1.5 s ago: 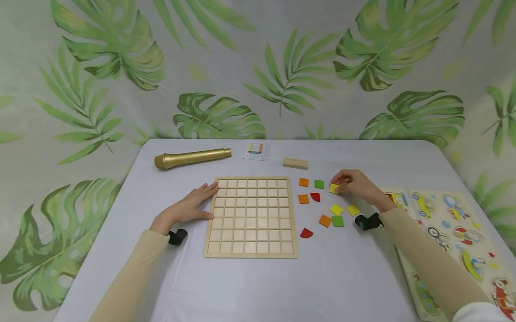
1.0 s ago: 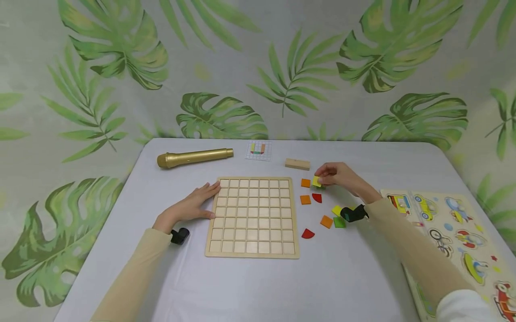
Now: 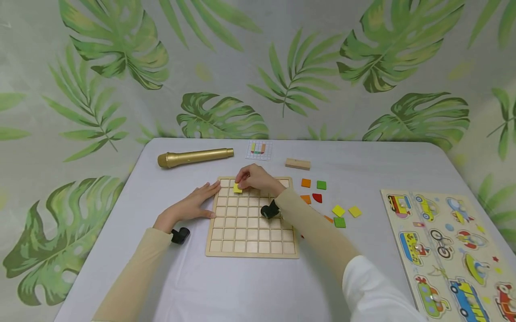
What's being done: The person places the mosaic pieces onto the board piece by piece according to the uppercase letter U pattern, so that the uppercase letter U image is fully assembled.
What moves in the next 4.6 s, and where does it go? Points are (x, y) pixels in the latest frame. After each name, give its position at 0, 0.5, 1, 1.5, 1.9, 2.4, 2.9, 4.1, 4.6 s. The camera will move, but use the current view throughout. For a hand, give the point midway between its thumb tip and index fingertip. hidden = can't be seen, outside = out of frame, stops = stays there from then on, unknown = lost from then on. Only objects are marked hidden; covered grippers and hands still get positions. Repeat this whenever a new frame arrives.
right hand: (241, 185) (237, 188) (240, 186) (240, 189) (242, 189) (268, 182) (323, 183) (356, 200) (354, 208)

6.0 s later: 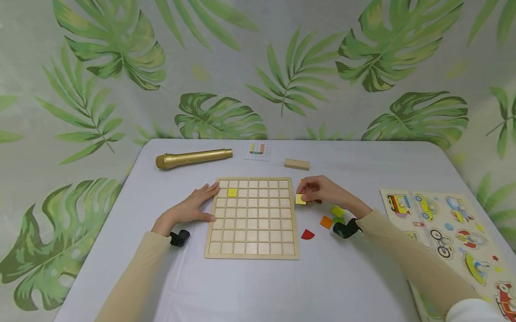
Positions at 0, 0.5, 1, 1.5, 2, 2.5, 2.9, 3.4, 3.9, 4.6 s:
yellow square tile: (301, 199) (259, 200) (233, 201) stops
right hand: (303, 195) (261, 196) (238, 197) (236, 198) (254, 193) (292, 195) (320, 195) (337, 197) (337, 205) (339, 207)

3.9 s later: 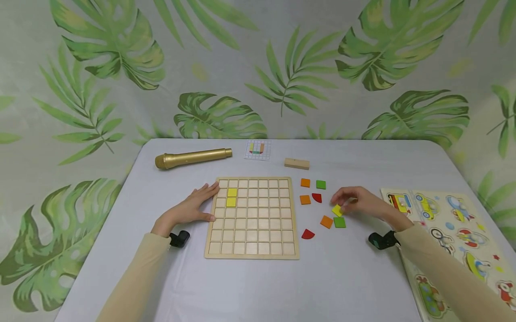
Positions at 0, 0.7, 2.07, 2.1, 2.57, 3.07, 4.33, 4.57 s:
yellow square tile: (338, 211) (339, 210) (273, 198) (271, 199) (240, 203) (229, 211) stops
right hand: (337, 205) (339, 207) (275, 194) (272, 194) (243, 199) (233, 207) (286, 192) (302, 190)

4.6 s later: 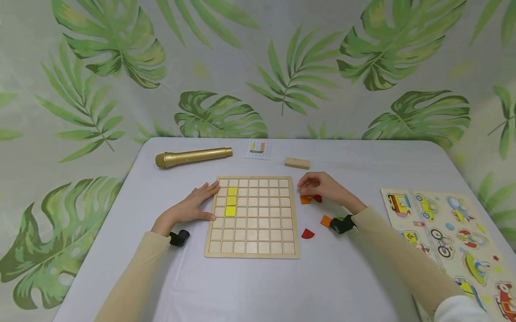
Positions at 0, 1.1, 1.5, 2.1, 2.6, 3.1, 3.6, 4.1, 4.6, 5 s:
red quarter-circle tile: (318, 199) (317, 196) (318, 197) (304, 197) (268, 207) (235, 218) (229, 222) stops
right hand: (303, 190) (319, 195) (320, 196) (307, 195) (272, 204) (240, 216) (234, 219) (234, 218) (232, 221) (250, 208)

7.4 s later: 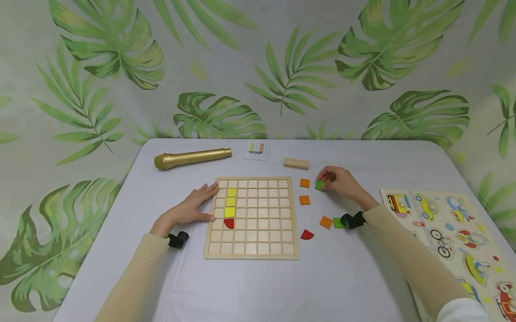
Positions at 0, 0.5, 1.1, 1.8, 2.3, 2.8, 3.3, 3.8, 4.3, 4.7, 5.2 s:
green square tile: (320, 185) (294, 194) (246, 220) (240, 223) stops
green square tile: (338, 223) (338, 223) (338, 223) (338, 223) (338, 223) (338, 223) (338, 223) (338, 223) (339, 223) (338, 220) (309, 214)
right hand: (323, 183) (296, 189) (249, 215) (245, 216) (275, 206) (312, 204) (339, 204) (341, 214) (340, 220) (339, 217) (311, 209)

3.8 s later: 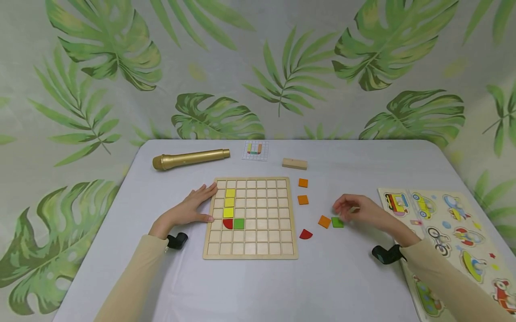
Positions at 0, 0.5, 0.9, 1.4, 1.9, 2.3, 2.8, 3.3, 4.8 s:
green square tile: (338, 222) (338, 222) (337, 219) (308, 213) (269, 216) (251, 221) stops
right hand: (339, 213) (338, 220) (337, 217) (309, 209) (272, 212) (255, 216) (253, 219) (254, 220) (309, 216)

